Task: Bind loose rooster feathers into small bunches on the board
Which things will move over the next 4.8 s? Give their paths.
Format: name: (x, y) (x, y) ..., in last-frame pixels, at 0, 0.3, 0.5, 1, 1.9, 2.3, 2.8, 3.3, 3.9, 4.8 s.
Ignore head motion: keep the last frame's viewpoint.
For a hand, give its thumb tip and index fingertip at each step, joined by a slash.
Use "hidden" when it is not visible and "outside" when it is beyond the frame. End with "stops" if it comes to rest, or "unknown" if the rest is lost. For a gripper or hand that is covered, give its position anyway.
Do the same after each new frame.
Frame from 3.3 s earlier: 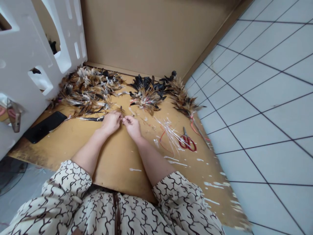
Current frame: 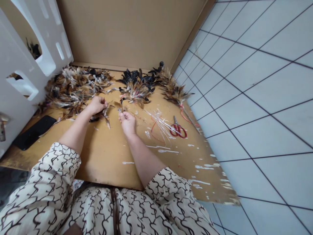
left hand: (107, 107)/(106, 107) (104, 102)/(103, 102) (104, 104)/(104, 106) (110, 117)/(111, 119) (119, 113)/(116, 114) (121, 113)/(115, 113) (117, 111)/(115, 112) (115, 113)/(114, 111) (117, 120)/(116, 122) (119, 115)/(117, 115)

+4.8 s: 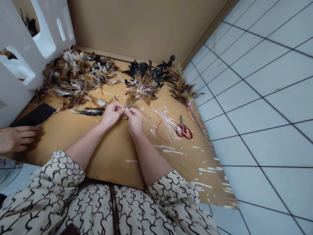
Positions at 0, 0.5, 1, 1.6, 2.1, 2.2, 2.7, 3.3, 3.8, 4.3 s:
small bunch of brown and dark rooster feathers: (130, 102) (130, 101) (129, 101) (132, 102) (126, 107) (127, 107) (127, 105) (127, 105) (129, 104) (123, 107)
left hand: (125, 109)/(123, 110) (129, 109)/(124, 109) (128, 109)/(123, 112) (123, 109)/(121, 110) (107, 107)/(110, 106) (104, 111)/(110, 107) (99, 101)/(103, 98) (107, 110)/(111, 111) (112, 110)/(116, 111) (116, 112)/(119, 111)
right hand: (124, 107)/(126, 114) (124, 107)/(125, 111) (123, 105)/(122, 110) (124, 106)/(126, 111) (123, 114)/(125, 117) (122, 113)/(125, 117) (122, 111)/(124, 114) (121, 110)/(123, 114) (123, 109)/(124, 112) (119, 112)/(118, 113)

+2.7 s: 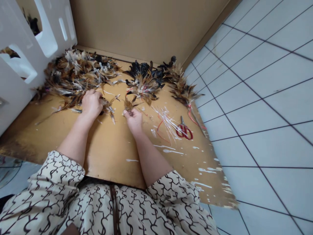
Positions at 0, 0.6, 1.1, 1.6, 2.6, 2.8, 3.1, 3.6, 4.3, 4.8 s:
small bunch of brown and dark rooster feathers: (129, 105) (129, 105) (131, 104) (124, 106) (132, 102) (132, 103) (130, 104) (121, 106) (123, 105) (125, 105)
left hand: (101, 101)/(104, 97) (109, 110)/(112, 110) (114, 109)/(117, 110) (117, 112)/(120, 111) (109, 117)/(113, 118) (109, 117)/(112, 119) (111, 111)/(114, 113) (115, 113)/(117, 113) (111, 103)/(111, 101) (113, 106)/(116, 106)

